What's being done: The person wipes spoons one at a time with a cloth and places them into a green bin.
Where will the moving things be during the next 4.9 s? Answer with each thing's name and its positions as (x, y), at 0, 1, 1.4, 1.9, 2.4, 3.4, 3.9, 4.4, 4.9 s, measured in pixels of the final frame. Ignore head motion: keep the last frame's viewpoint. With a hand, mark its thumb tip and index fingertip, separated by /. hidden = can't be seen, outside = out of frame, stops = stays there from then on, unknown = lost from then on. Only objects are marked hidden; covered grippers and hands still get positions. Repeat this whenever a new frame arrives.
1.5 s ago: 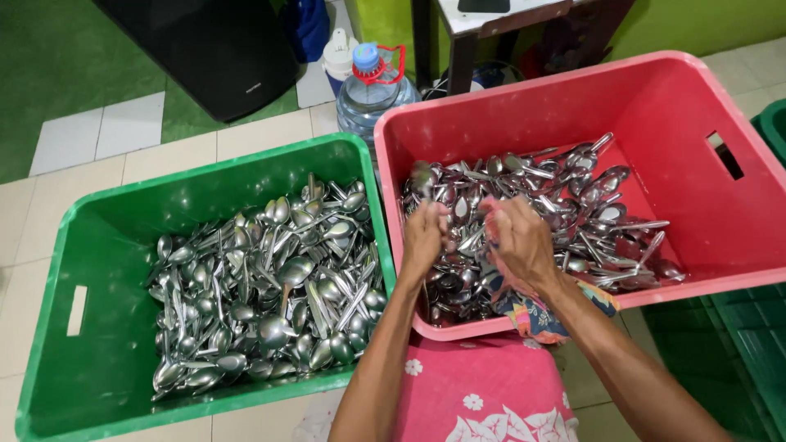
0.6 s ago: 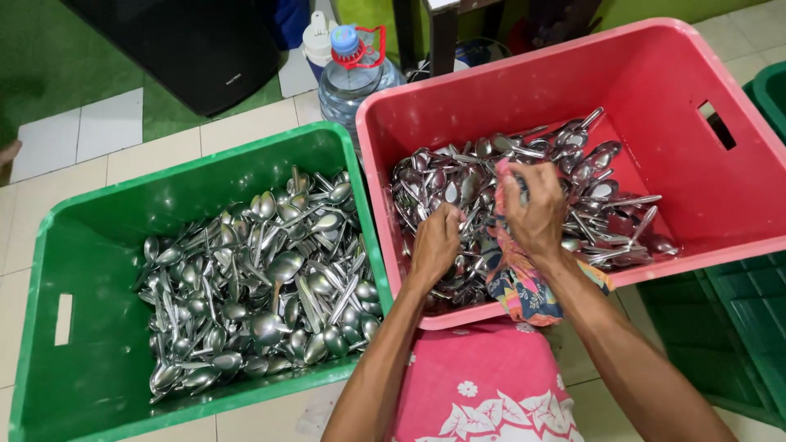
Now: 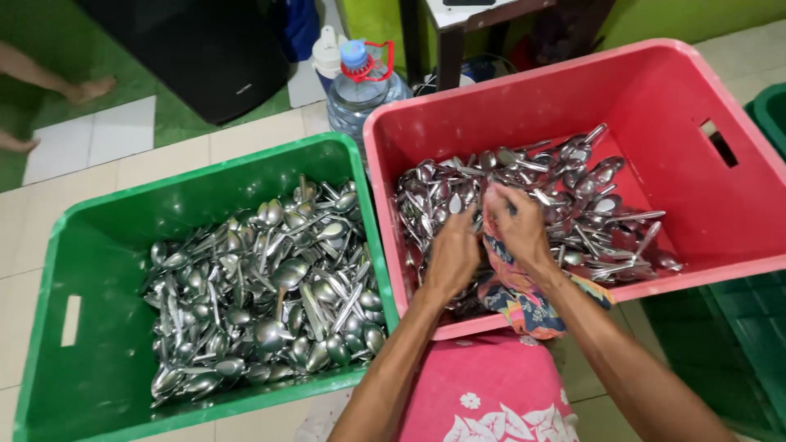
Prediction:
metal spoon: (479, 214) (435, 216) (319, 161) hidden hidden hidden hidden hidden hidden
metal spoon: hidden hidden hidden hidden hidden hidden hidden (453, 211) (478, 224)
left hand: (468, 226)/(476, 211) (424, 199)/(436, 193) (318, 149)/(328, 145) (434, 215)/(430, 209) (464, 235)/(461, 235) (468, 250)/(463, 245) (458, 232)/(453, 235) (440, 224)/(444, 227) (462, 232)/(466, 238)
right hand: (500, 190)/(496, 184) (446, 240)/(433, 221) (480, 219)/(475, 213) (527, 173)/(530, 174) (517, 190)/(518, 185) (515, 198)/(514, 190) (515, 196)/(518, 191) (509, 192)/(506, 172) (510, 185)/(503, 177)

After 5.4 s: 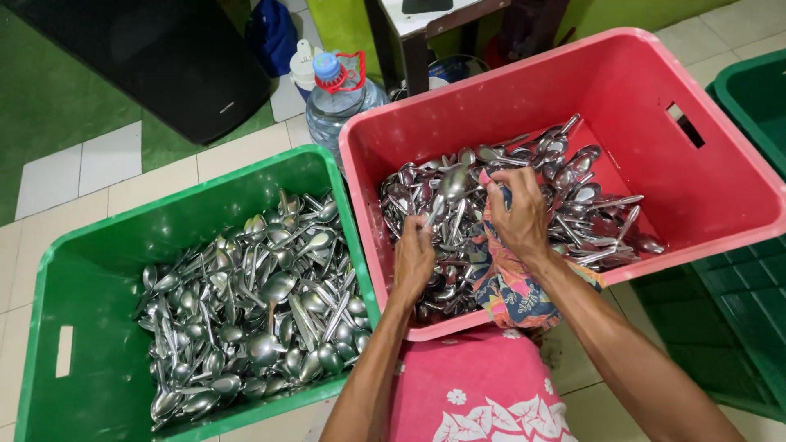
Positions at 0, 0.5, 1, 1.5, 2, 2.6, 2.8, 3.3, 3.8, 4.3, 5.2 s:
floral cloth: (516, 277) (509, 285) (509, 286) (498, 287) (501, 288) (503, 293) (500, 299) (502, 303) (494, 294) (493, 300) (510, 277)
metal spoon: (442, 203) (452, 214) (458, 213) (472, 196) (478, 199) (440, 240) (428, 214) (423, 217) (437, 205) (422, 203) (512, 165)
left hand: (425, 225)/(427, 223) (443, 230)/(444, 231) (445, 232)/(446, 236) (456, 227)/(450, 231) (451, 226)/(448, 219) (410, 183)/(433, 179) (416, 183)/(446, 180) (373, 182)/(391, 185) (431, 193)/(438, 193) (392, 183)/(406, 186) (520, 269)/(523, 259)
right hand: (492, 185)/(496, 177) (465, 194)/(471, 193) (487, 179)/(487, 176) (460, 201)/(460, 217) (471, 186)/(460, 208) (473, 189)/(469, 175) (433, 222)/(423, 199) (451, 233)/(452, 229) (455, 194)/(451, 171) (439, 227)/(445, 211) (511, 170)/(492, 186)

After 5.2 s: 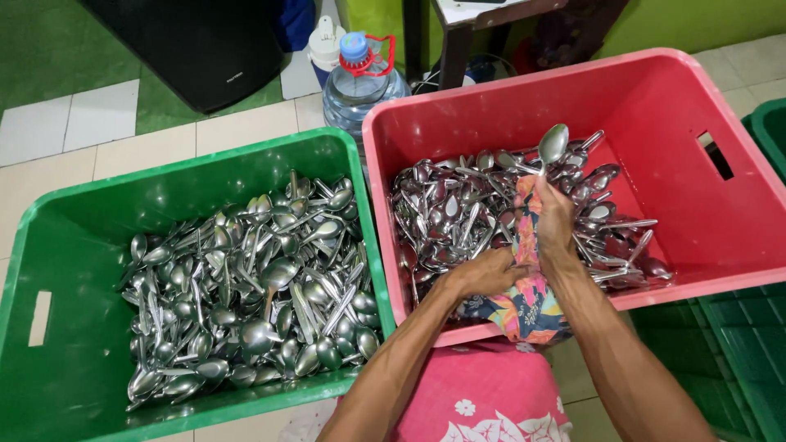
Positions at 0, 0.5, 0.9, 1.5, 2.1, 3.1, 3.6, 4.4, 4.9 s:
floral cloth: (528, 282) (503, 297) (507, 303) (510, 289) (506, 290) (515, 285) (512, 293) (511, 303) (529, 253)
metal spoon: (545, 169) (468, 187) (439, 184) (488, 197) (489, 201) (468, 183) (473, 180) (449, 179) hidden
left hand: (539, 275)/(541, 266) (477, 197)/(490, 196) (443, 182)/(462, 193) (470, 198)/(475, 217) (478, 200)/(482, 203) (468, 198)/(466, 179) (460, 191)/(470, 175) (444, 174)/(451, 165) (318, 148)/(276, 120)
right hand: (544, 174)/(521, 188) (476, 211)/(469, 218) (460, 227)/(462, 247) (495, 188)/(494, 181) (499, 187)/(496, 167) (507, 185)/(513, 179) (477, 200)/(476, 193) (458, 237)/(454, 228) (547, 173)/(565, 134)

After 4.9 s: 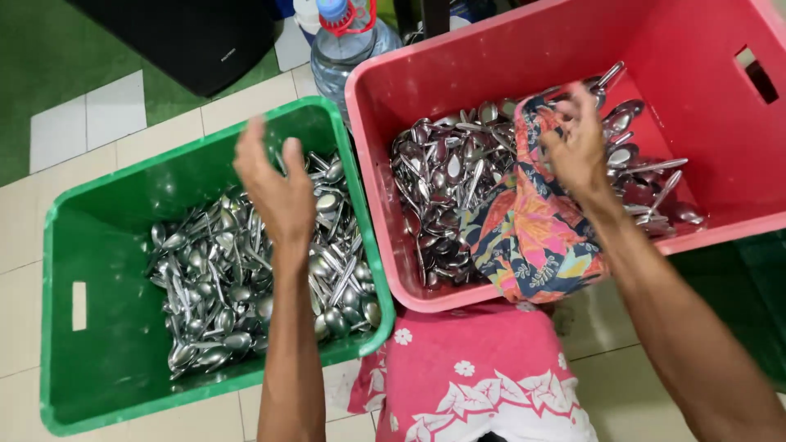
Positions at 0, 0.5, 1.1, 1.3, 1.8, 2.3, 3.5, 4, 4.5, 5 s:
floral cloth: (534, 223) (529, 235) (525, 239) (534, 242) (512, 268) (525, 244) (510, 246) (511, 250) (512, 247) (495, 255)
metal spoon: hidden hidden (437, 152) (448, 137) (483, 138) (454, 171) (431, 172) (453, 200) (450, 192) (440, 187)
left hand: (285, 139)/(236, 115) (443, 199)/(442, 197) (428, 163)/(424, 162) (422, 160)/(413, 158) (441, 177)/(451, 178) (423, 172)/(431, 171) (393, 147)/(409, 131) (426, 151)/(449, 143) (422, 145)/(446, 139) (416, 147)/(437, 137)
right hand: (548, 134)/(567, 86) (547, 147)/(561, 147) (546, 140)/(547, 123) (539, 147)/(541, 123) (468, 168)/(453, 148) (495, 158)/(495, 152) (471, 178)/(465, 171) (478, 158)/(485, 175) (485, 170)/(473, 152) (441, 186)/(435, 187)

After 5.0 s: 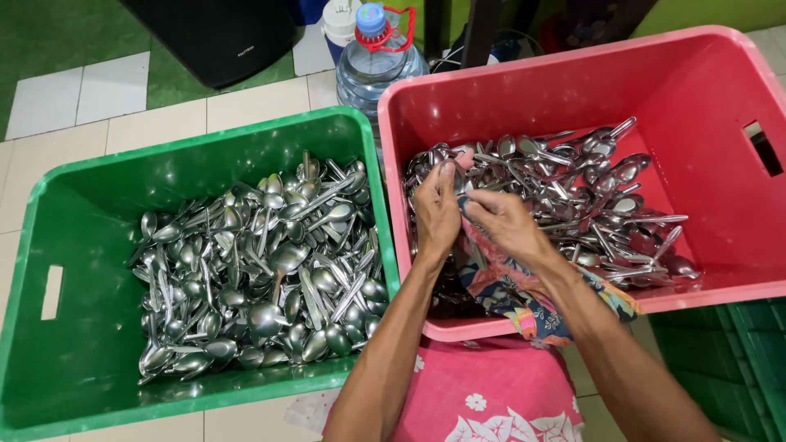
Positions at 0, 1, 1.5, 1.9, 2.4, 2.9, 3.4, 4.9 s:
floral cloth: (511, 280) (545, 292) (560, 285) (518, 292) (542, 275) (538, 280) (537, 259) (528, 266)
metal spoon: (464, 206) (472, 199) (574, 96) (447, 152) (484, 168) (501, 193) (499, 187) (495, 179)
left hand: (447, 164)/(467, 157) (441, 155)/(459, 152) (537, 211)/(524, 181) (469, 168)/(474, 164) (472, 183)/(488, 196) (489, 206)/(501, 225) (480, 198)/(490, 212) (485, 197)/(488, 186)
right hand: (465, 205)/(457, 206) (502, 243)/(488, 258) (557, 158)/(548, 160) (485, 197)/(481, 214) (528, 157)/(535, 146) (525, 159)/(528, 154) (554, 146)/(556, 142) (535, 151)/(546, 150)

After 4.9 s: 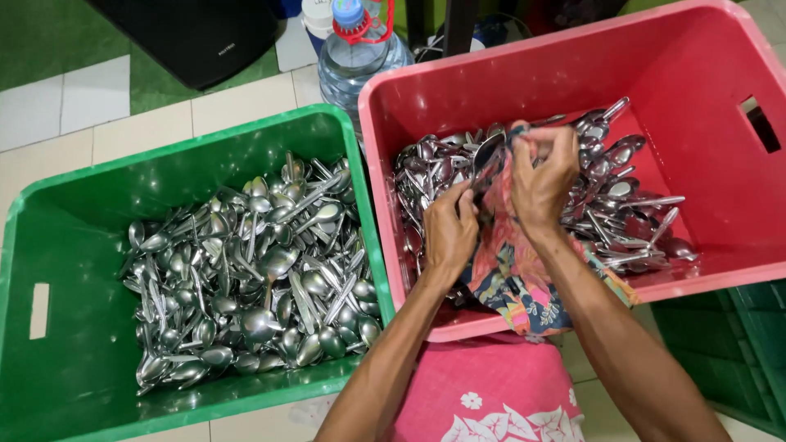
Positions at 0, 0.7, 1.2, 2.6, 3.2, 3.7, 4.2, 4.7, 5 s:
floral cloth: (516, 260) (514, 279) (512, 279) (510, 278) (505, 278) (514, 283) (501, 266) (513, 267) (552, 210)
metal spoon: (479, 174) (469, 182) (437, 205) (465, 237) (423, 197) (427, 179) (411, 168) (472, 189) (285, 187)
left hand: (470, 193)/(473, 182) (449, 172)/(445, 156) (405, 160)/(422, 145) (460, 176)/(471, 161) (403, 161)/(419, 152) (413, 158)/(428, 153) (412, 153)/(430, 149) (456, 197)/(453, 194) (290, 187)/(280, 187)
right hand: (518, 143)/(529, 142) (476, 176)/(467, 172) (451, 226)/(450, 233) (469, 178)/(472, 180) (443, 231)/(426, 201) (449, 202)/(454, 197) (469, 185)/(474, 195) (493, 165)/(493, 167) (596, 133)/(592, 115)

